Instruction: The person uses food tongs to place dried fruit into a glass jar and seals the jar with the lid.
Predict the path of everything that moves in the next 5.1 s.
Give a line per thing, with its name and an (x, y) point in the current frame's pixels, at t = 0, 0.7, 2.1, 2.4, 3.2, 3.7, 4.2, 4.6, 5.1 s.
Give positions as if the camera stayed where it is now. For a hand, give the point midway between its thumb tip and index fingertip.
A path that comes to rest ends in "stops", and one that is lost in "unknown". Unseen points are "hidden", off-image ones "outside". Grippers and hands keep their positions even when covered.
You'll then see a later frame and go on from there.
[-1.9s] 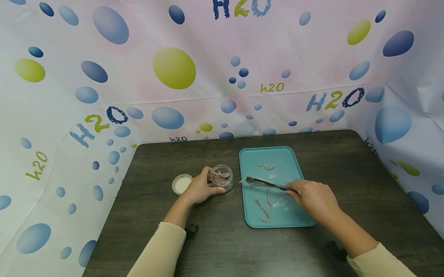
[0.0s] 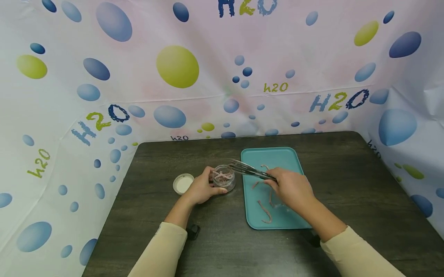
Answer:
metal food tongs: (255, 172) (271, 172) (298, 190) (298, 192) (294, 189) (290, 186) (289, 187) (288, 189) (291, 184)
curved pink dried fruit strip: (270, 198) (270, 198) (270, 198) (270, 198) (270, 198) (269, 194) (269, 194) (273, 191) (274, 185)
right hand: (265, 179) (282, 182) (312, 200) (313, 200) (307, 195) (303, 195) (302, 197) (301, 196) (304, 194)

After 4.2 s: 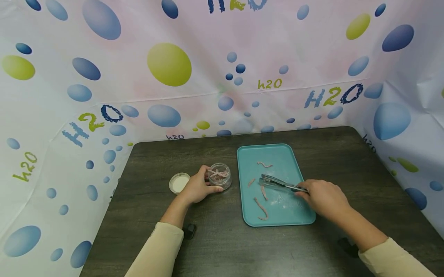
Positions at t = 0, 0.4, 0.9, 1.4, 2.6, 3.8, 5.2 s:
metal food tongs: (284, 185) (284, 186) (286, 181) (289, 176) (255, 165) (239, 164) (271, 159)
curved pink dried fruit strip: (264, 192) (268, 189) (270, 183) (273, 177) (240, 166) (217, 170) (217, 170)
right hand: (297, 193) (297, 193) (300, 191) (302, 187) (266, 172) (250, 171) (282, 167)

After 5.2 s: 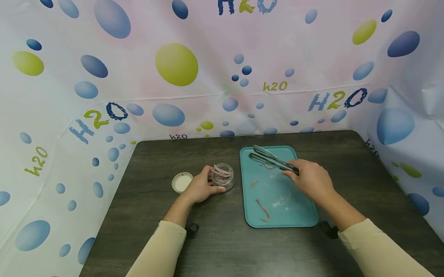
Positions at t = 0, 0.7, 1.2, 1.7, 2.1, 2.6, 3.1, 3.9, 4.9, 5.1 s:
metal food tongs: (275, 160) (289, 167) (291, 170) (291, 172) (291, 174) (290, 174) (291, 174) (283, 171) (259, 171) (255, 171)
wavy pink dried fruit strip: (267, 167) (267, 167) (267, 167) (267, 167) (267, 165) (267, 164) (267, 164) (259, 162) (233, 165) (228, 166)
right hand: (285, 169) (299, 176) (302, 179) (302, 181) (302, 182) (303, 183) (303, 183) (297, 180) (274, 180) (269, 181)

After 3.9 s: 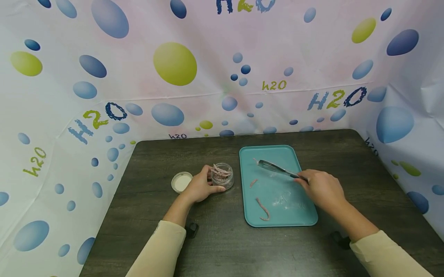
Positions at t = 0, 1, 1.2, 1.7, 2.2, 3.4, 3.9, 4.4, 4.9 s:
metal food tongs: (282, 171) (258, 170) (254, 170) (250, 171) (256, 168) (269, 178) (274, 188) (276, 201) (278, 204)
wavy pink dried fruit strip: (259, 162) (233, 164) (228, 165) (223, 166) hidden hidden hidden hidden hidden
right hand: (296, 179) (273, 179) (268, 180) (264, 179) (267, 177) (282, 188) (287, 199) (288, 210) (291, 212)

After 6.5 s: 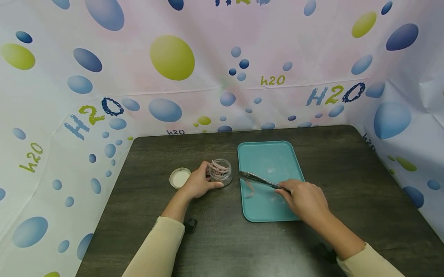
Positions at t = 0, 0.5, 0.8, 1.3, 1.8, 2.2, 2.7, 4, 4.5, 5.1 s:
metal food tongs: (264, 182) (250, 171) (241, 166) (235, 163) (237, 166) (240, 168) (246, 164) (276, 172) (276, 179) (274, 180)
long hooked pink dried fruit strip: (250, 187) (235, 174) (227, 169) (220, 166) (222, 168) (222, 169) hidden hidden hidden hidden
right hand: (276, 190) (261, 179) (253, 175) (246, 171) (248, 174) (251, 176) (257, 173) (288, 181) (287, 187) (285, 185)

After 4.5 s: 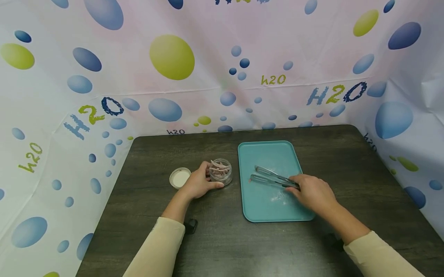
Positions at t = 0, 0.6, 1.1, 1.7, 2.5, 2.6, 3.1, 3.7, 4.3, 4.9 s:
metal food tongs: (277, 178) (274, 179) (274, 180) (277, 178) (263, 166) (262, 165) (250, 164) (245, 165) (250, 161) (259, 159)
short pink dried fruit strip: (252, 179) (252, 179) (250, 178) (250, 174) (236, 161) (234, 161) (222, 160) (218, 161) hidden hidden
right hand: (287, 187) (286, 185) (287, 187) (289, 185) (276, 174) (273, 173) (262, 172) (257, 172) (260, 170) (268, 167)

